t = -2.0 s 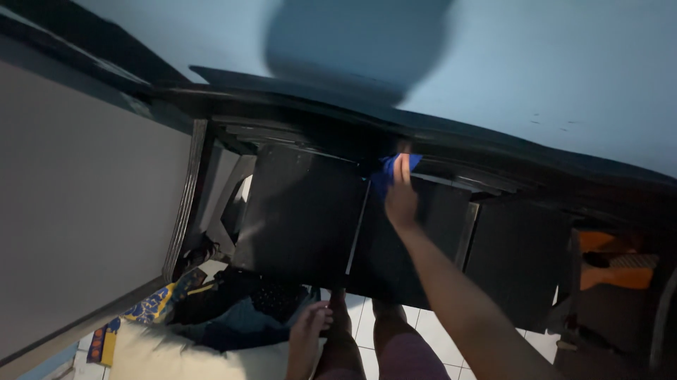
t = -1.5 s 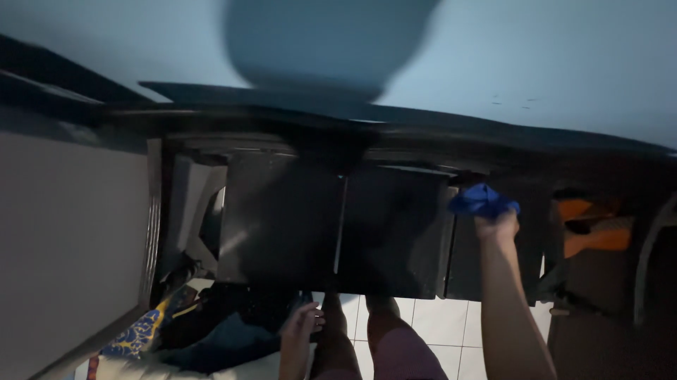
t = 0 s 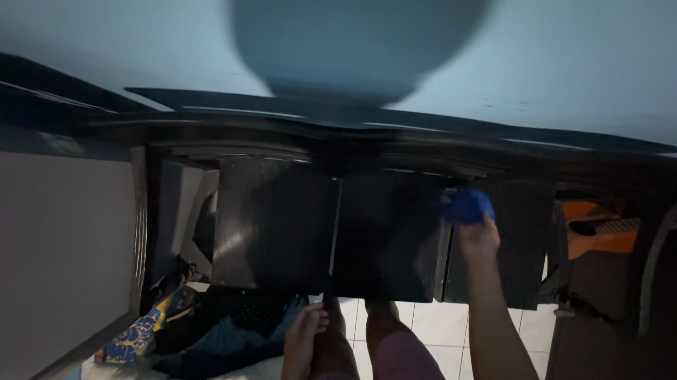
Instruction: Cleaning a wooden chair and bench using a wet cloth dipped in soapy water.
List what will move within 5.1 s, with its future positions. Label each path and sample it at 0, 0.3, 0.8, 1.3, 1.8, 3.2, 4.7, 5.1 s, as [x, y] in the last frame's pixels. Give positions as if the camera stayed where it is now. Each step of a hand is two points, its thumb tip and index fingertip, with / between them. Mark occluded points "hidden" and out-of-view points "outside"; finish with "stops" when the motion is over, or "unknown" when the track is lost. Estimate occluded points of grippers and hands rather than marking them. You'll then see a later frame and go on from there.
blue cleaning cloth: [467, 207] [457, 170] [415, 168] [486, 173] [361, 162] [464, 170] [362, 171] [372, 148]
left hand: [314, 313]/[321, 305] [308, 320]/[314, 313] [299, 326]/[305, 317] [303, 323]/[310, 314] [310, 318]/[316, 310] [320, 317]/[328, 311] [314, 313]/[321, 307] [302, 320]/[309, 312]
right hand: [485, 213]/[478, 202] [431, 173]/[437, 168] [420, 174]/[422, 176] [517, 178]/[506, 170] [409, 152]/[384, 142] [473, 173]/[472, 171] [365, 189]/[372, 177] [371, 167]/[369, 153]

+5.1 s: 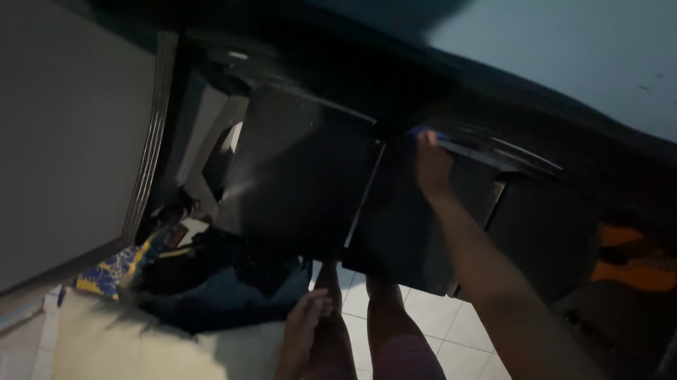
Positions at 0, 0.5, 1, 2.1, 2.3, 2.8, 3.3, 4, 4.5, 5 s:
blue cleaning cloth: [425, 134] [404, 144] [451, 172] [478, 167] [477, 166] [477, 171] [465, 151] [496, 178] [502, 177] [504, 171]
left hand: [315, 304]/[322, 296] [317, 302]/[326, 294] [320, 300]/[329, 293] [342, 303]/[350, 296] stops
right hand: [418, 155]/[420, 139] [425, 143]/[427, 131] [450, 191]/[461, 171] [506, 171]/[497, 160] [485, 170]/[482, 165] [485, 173]/[486, 167] [465, 155]/[469, 146] [502, 183]/[505, 169] [507, 181]/[506, 169] [519, 168]/[506, 164]

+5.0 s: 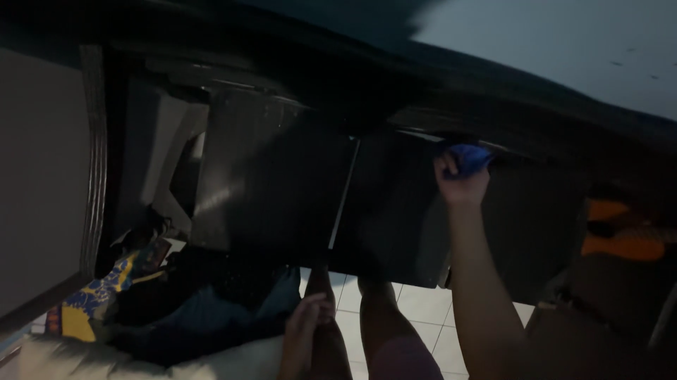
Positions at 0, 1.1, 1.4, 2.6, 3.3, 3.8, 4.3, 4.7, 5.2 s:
blue cleaning cloth: [467, 159] [445, 148] [376, 190] [87, 26] [478, 103] [465, 76] [613, 273] outside outside
left hand: [314, 309]/[324, 302] [314, 312]/[324, 304] [324, 295]/[331, 284] [233, 350]/[240, 332] [219, 341]/[229, 323] [244, 317]/[253, 302] [342, 283]/[349, 272] outside outside
right hand: [481, 155]/[468, 151] [457, 143]/[446, 138] [390, 208]/[395, 194] [108, 43]/outside [468, 119]/[484, 94] [496, 88]/[494, 69] [604, 311]/[609, 298] outside outside

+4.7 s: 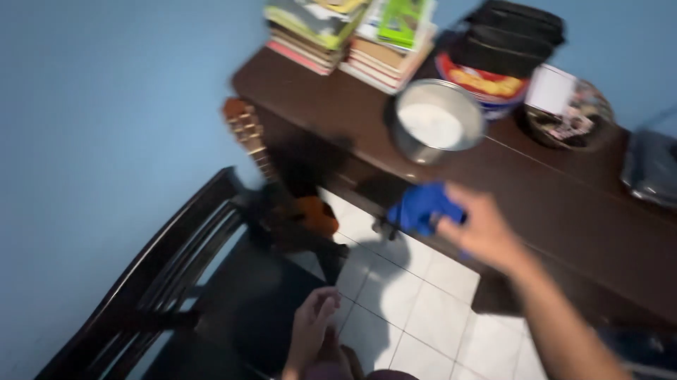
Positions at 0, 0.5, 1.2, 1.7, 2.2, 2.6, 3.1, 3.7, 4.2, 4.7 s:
blue cleaning cloth: [425, 209] [437, 122] [452, 136] [441, 141] [444, 155] [466, 116] [445, 160] [470, 123] [451, 169] [473, 122]
left hand: [332, 300]/[337, 293] [386, 206]/[386, 203] [394, 169]/[396, 164] [398, 170]/[399, 163] [401, 168]/[403, 164] [406, 168]/[408, 162] [403, 174]/[405, 167] [408, 173]/[409, 166] [412, 172]/[413, 165] [413, 172]/[413, 163]
right hand: [435, 224]/[430, 210] [454, 136]/[432, 124] [463, 128]/[464, 122] [450, 149]/[437, 139] [456, 159]/[450, 142] [488, 118]/[487, 112] [460, 162]/[435, 141] [484, 126]/[481, 114] [461, 175]/[440, 161] [476, 119]/[465, 114]

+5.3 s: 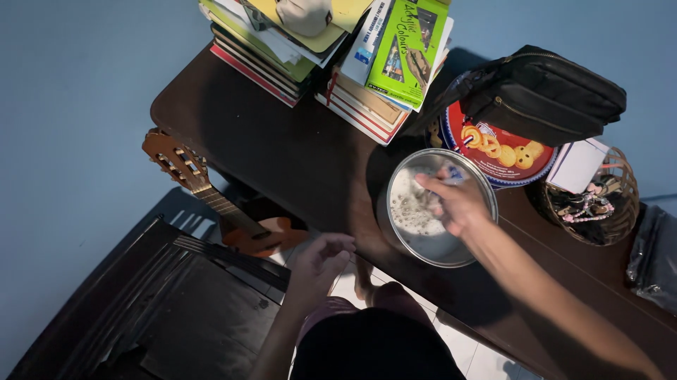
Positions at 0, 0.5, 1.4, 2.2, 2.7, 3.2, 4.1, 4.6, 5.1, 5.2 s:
blue cleaning cloth: [450, 175] [426, 192] [304, 128] [328, 163] hidden hidden outside outside outside outside
left hand: [347, 254]/[351, 240] [339, 261]/[343, 245] outside/[250, 378] outside outside outside outside outside outside outside
right hand: [423, 176]/[437, 179] [415, 194]/[420, 174] [279, 150]/[298, 146] [323, 184]/[328, 179] unknown

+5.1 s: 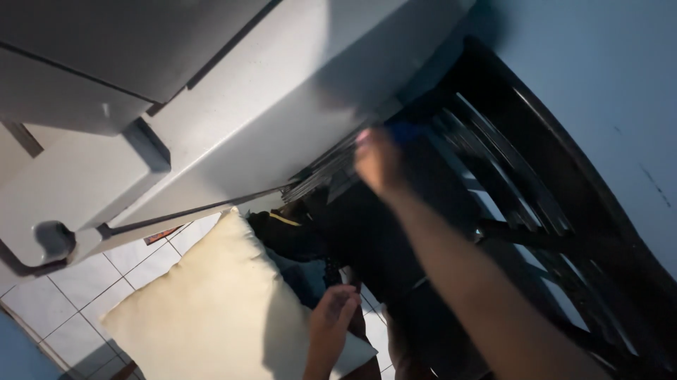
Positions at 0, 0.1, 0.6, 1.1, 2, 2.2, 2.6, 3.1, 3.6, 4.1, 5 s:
blue cleaning cloth: [400, 133] [356, 151] [336, 159] [408, 102] [407, 290] [473, 371] outside outside outside outside outside
left hand: [351, 299]/[350, 289] [346, 299]/[346, 289] [332, 303]/[333, 294] [321, 305]/[320, 292] [394, 301]/[391, 283] [464, 363]/[473, 337] outside outside outside outside outside
right hand: [364, 145]/[366, 137] [332, 165]/[335, 156] [306, 180]/[308, 176] [370, 124]/[376, 119] [429, 280]/[421, 282] [489, 361]/[485, 357] outside outside outside outside outside

